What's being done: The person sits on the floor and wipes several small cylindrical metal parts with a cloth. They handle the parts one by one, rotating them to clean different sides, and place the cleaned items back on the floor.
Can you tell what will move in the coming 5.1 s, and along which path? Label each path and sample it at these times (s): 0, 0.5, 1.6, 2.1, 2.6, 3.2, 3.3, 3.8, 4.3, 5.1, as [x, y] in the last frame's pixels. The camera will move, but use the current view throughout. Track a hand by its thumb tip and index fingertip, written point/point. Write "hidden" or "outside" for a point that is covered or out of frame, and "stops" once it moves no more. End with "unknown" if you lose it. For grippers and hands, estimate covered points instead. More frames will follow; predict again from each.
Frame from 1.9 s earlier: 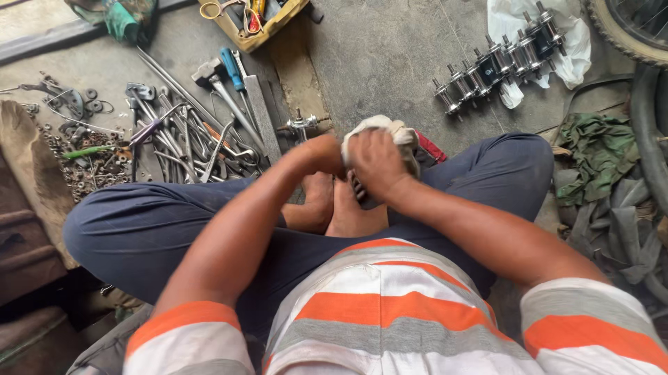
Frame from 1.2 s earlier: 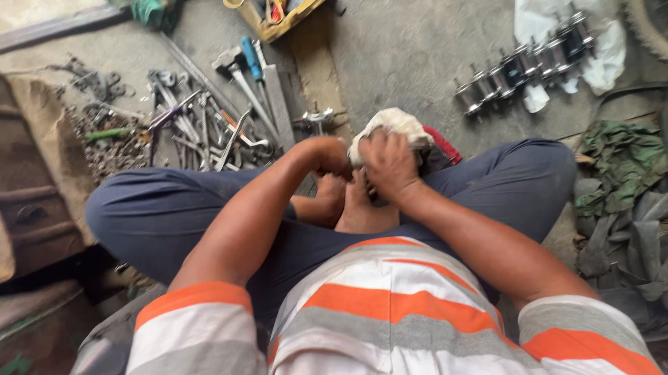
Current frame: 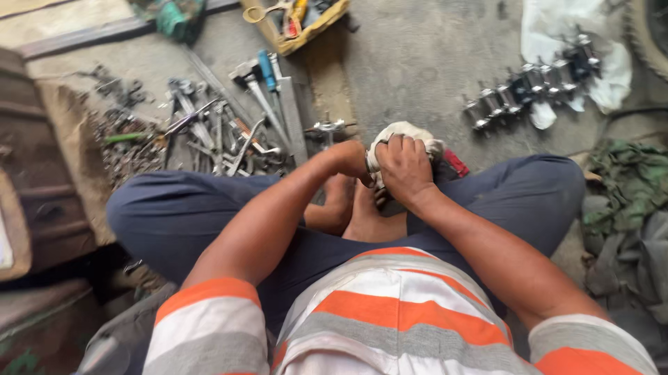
off-white cloth rag: [402, 141] [404, 154] [403, 175] [409, 150] [411, 142] [412, 138] [409, 141] [411, 135] [423, 142] [402, 178]
black bicycle wheel hub: hidden hidden hidden hidden hidden hidden hidden hidden [381, 137] [387, 158]
left hand: [375, 176]/[363, 170] [371, 163]/[367, 160] [385, 157]/[381, 154] [381, 154]/[379, 153] [373, 174]/[368, 170] [373, 179]/[371, 172] [373, 171]/[369, 165] [372, 178]/[364, 175] [367, 132]/[374, 124] [379, 145]/[386, 141]
right hand: [389, 157]/[389, 155] [384, 176]/[392, 166] [388, 181]/[388, 176] [396, 176]/[406, 169] [397, 162]/[399, 158] [391, 161]/[394, 159] [393, 165]/[398, 162] [393, 158]/[396, 156] [440, 140]/[436, 128] [404, 179]/[397, 159]

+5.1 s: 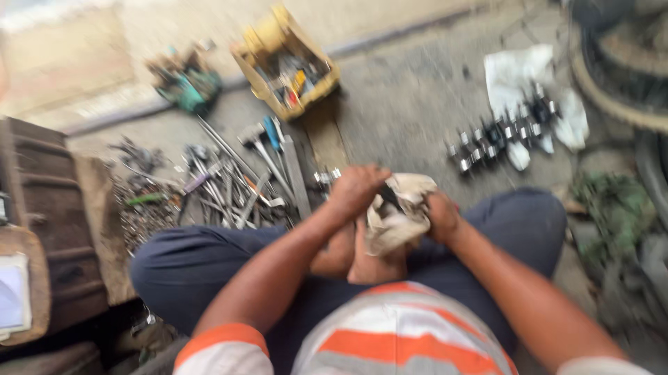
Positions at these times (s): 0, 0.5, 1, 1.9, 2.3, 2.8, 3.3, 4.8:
off-white cloth rag: [400, 211] [393, 211] [383, 204] [399, 205] [393, 196] [387, 193] [394, 193] [395, 192]
left hand: [376, 182]/[382, 179] [377, 198]/[380, 189] [376, 223]/[385, 200] [384, 177]/[396, 155] [383, 183]/[389, 168] [367, 197]/[376, 183] [386, 192]/[398, 163] [384, 197]/[400, 166]
right hand: [401, 212]/[393, 194] [397, 222]/[393, 204] [398, 226]/[388, 203] [401, 199]/[400, 182] [398, 203]/[387, 190] [388, 223]/[378, 210] [404, 212]/[395, 203] [402, 215]/[395, 207]

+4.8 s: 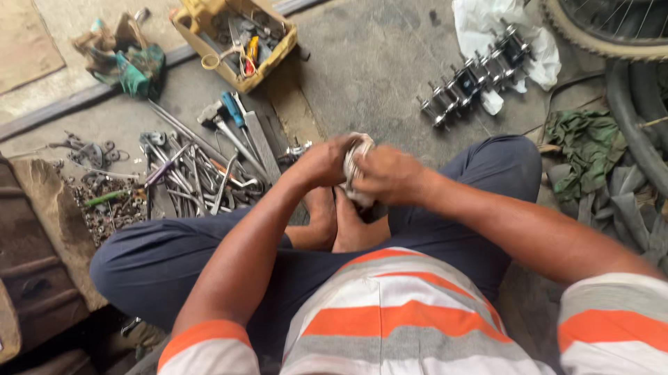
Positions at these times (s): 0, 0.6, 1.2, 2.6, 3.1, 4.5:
off-white cloth rag: [358, 167] [372, 184] [382, 180] [373, 144] [377, 156] [376, 184]
black bicycle wheel hub: hidden hidden [366, 156] [346, 150] [346, 167] [376, 166]
left hand: [349, 174]/[361, 140] [350, 148]/[361, 130] [350, 147]/[364, 128] [347, 166]/[351, 148] [348, 182]/[354, 166] [357, 159]/[362, 153]
right hand: [368, 190]/[360, 182] [374, 173]/[364, 158] [378, 167]/[369, 155] [386, 172]/[384, 156] [386, 182]/[387, 168] [384, 156]/[371, 165]

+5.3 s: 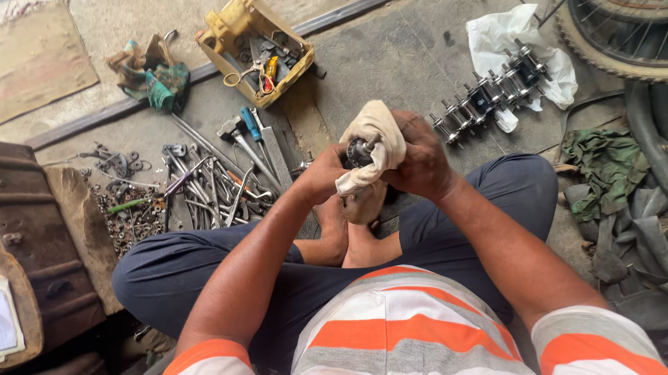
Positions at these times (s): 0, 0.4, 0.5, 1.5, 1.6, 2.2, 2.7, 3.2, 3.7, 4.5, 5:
off-white cloth rag: [374, 151] [384, 150] [383, 152] [382, 144] [380, 145] [367, 190] [369, 186] [369, 186] [369, 186] [369, 186] [356, 179]
black bicycle wheel hub: [359, 152] [360, 152] [360, 150] [358, 164] [360, 163] [332, 129] [378, 144] [479, 102] [559, 65] [545, 66] [534, 66]
left hand: [373, 176]/[374, 161] [373, 178]/[374, 164] [374, 176]/[372, 160] [355, 181]/[364, 157] [354, 177]/[363, 157] [325, 145]/[324, 134] [379, 176]/[370, 156] [377, 195]/[376, 181] [364, 198]/[364, 188] [294, 164]/[289, 159] [301, 170]/[291, 153]
right hand: [366, 161]/[374, 127] [373, 162]/[382, 142] [374, 163]/[383, 144] [388, 173]/[405, 163] [390, 175]/[408, 167] [384, 187]/[392, 186] [378, 160]/[369, 158] [454, 128]/[466, 114] [547, 83]/[563, 72] [510, 85]/[514, 78] [370, 200]/[382, 185]

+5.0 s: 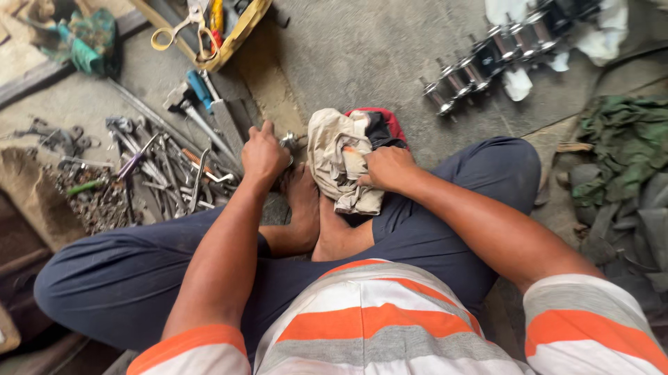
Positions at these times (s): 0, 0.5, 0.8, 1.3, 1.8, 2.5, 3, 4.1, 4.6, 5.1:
off-white cloth rag: [342, 159] [363, 154] [362, 154] [333, 164] [337, 173] [347, 192] [334, 184] [331, 155] [336, 161] [347, 161]
silver bicycle wheel hub: [286, 144] [303, 158] [315, 163] [299, 195] [319, 202] [321, 195] [318, 185] [307, 171] [315, 164] [311, 164]
left hand: [283, 149]/[271, 129] [293, 153]/[295, 147] [318, 173]/[302, 159] [315, 204]/[315, 184] [325, 205]/[328, 188] [326, 200]/[327, 180] [331, 188]/[327, 170] [331, 190]/[331, 180] [331, 176]/[331, 165] [308, 172]/[306, 148]
right hand: [358, 182]/[372, 164] [372, 156]/[380, 149] [372, 153]/[378, 145] [339, 227]/[328, 217] [342, 233]/[334, 221] [346, 205]/[339, 198] [342, 213]/[331, 202] [320, 176]/[324, 154] [332, 174]/[334, 164] [370, 174]/[366, 156]

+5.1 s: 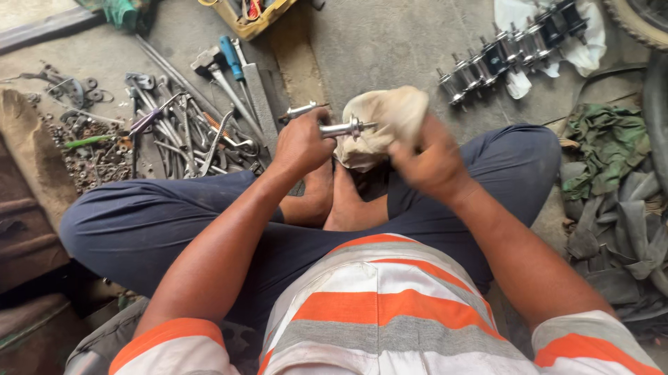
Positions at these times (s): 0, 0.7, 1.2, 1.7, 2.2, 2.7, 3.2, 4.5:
off-white cloth rag: [382, 123] [366, 140] [366, 151] [391, 125] [354, 127] [365, 173] [382, 116] [373, 131]
silver bicycle wheel hub: [339, 129] [349, 144] [348, 146] [323, 121] [339, 138] [348, 140] [343, 126] [350, 122]
left hand: [330, 142]/[328, 119] [335, 152]/[339, 133] [336, 139]/[337, 130] [315, 129]/[313, 112] [328, 143]/[330, 123] [332, 121]/[329, 119] [354, 150]/[351, 124] [338, 137]/[330, 122]
right hand: [401, 139]/[398, 122] [372, 161]/[383, 150] [377, 145]/[372, 156] [430, 117]/[427, 100] [360, 159]/[359, 142] [387, 138]/[366, 138] [390, 137]/[383, 114] [371, 138]/[376, 118]

